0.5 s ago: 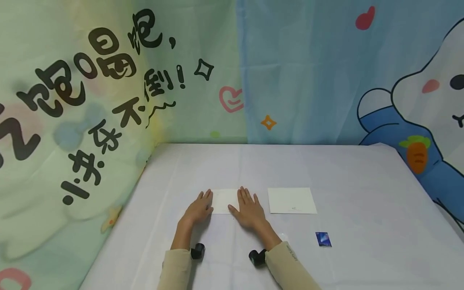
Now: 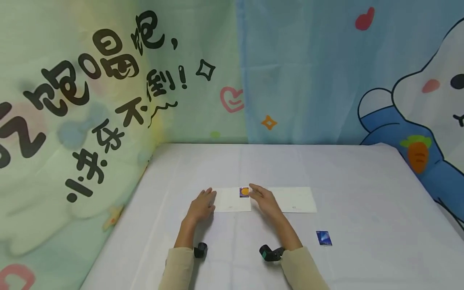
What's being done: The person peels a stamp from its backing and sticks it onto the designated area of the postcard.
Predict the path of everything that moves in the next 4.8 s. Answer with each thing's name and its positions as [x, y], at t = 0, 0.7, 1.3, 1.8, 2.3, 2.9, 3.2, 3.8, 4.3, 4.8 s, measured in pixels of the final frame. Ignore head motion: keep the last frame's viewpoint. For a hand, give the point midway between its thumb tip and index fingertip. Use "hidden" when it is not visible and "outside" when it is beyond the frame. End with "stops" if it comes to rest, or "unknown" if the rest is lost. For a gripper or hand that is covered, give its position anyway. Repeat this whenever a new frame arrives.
blue square stamp: [324, 238] [324, 237] [324, 237] [281, 214] [272, 213] [271, 218] [268, 218] [260, 204] stops
left hand: [225, 195] [227, 199] [229, 197] [281, 214] [276, 214] [274, 218] [271, 217] [265, 206] [266, 204] [262, 199]
right hand: [258, 186] [315, 219] [331, 231] [291, 209] [282, 205] [280, 208] [277, 206] [276, 204] [274, 208] [273, 210]

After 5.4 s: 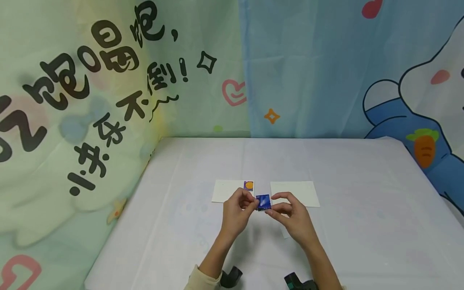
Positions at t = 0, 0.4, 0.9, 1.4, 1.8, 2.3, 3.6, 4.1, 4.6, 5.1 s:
left hand: [264, 198] [262, 197] [263, 196] [270, 198] [274, 205] [272, 202] stops
right hand: [276, 202] [275, 205] [274, 205] [278, 205] [285, 197] [283, 193] [282, 190] [284, 191] [281, 191] [279, 193]

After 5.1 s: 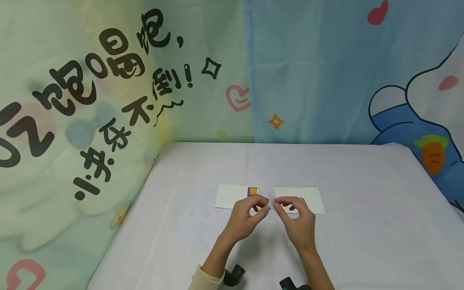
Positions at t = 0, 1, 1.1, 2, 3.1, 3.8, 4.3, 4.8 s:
blue square stamp: [271, 202] [266, 200] [267, 200] [264, 209] [267, 206] [276, 200] [276, 208] [277, 207]
translucent white stamp backing: hidden [271, 208] [271, 207] [283, 199] hidden hidden hidden hidden
left hand: [277, 205] [276, 205] [276, 206] [271, 205] [274, 203] [274, 202] [274, 200] [273, 195]
right hand: [283, 199] [281, 204] [282, 204] [298, 196] [330, 224] [321, 230] [294, 213] [291, 211]

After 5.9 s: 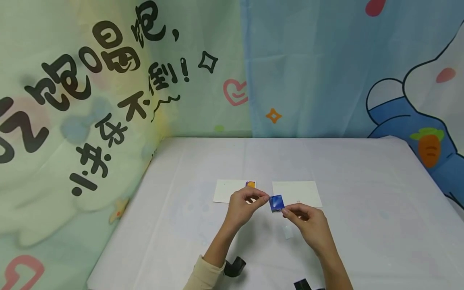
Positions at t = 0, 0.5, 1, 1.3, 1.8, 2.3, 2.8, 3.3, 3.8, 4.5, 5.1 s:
blue square stamp: [276, 203] [277, 202] [282, 200] [290, 197] [306, 184] [311, 188] stops
left hand: [276, 195] [276, 194] [283, 191] [290, 189] [307, 179] stops
right hand: [290, 207] [293, 207] [297, 205] [303, 203] [319, 190] [325, 193] stops

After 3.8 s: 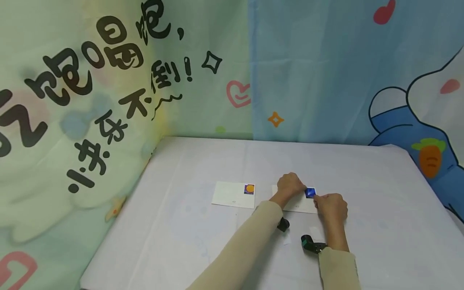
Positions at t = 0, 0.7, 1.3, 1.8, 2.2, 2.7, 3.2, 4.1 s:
left hand: [307, 186] [308, 186] [308, 187] [308, 185] [307, 182] [292, 163] [239, 180] [239, 198]
right hand: [324, 199] [325, 199] [324, 200] [325, 201] [326, 202] [326, 198] [308, 192] [317, 187]

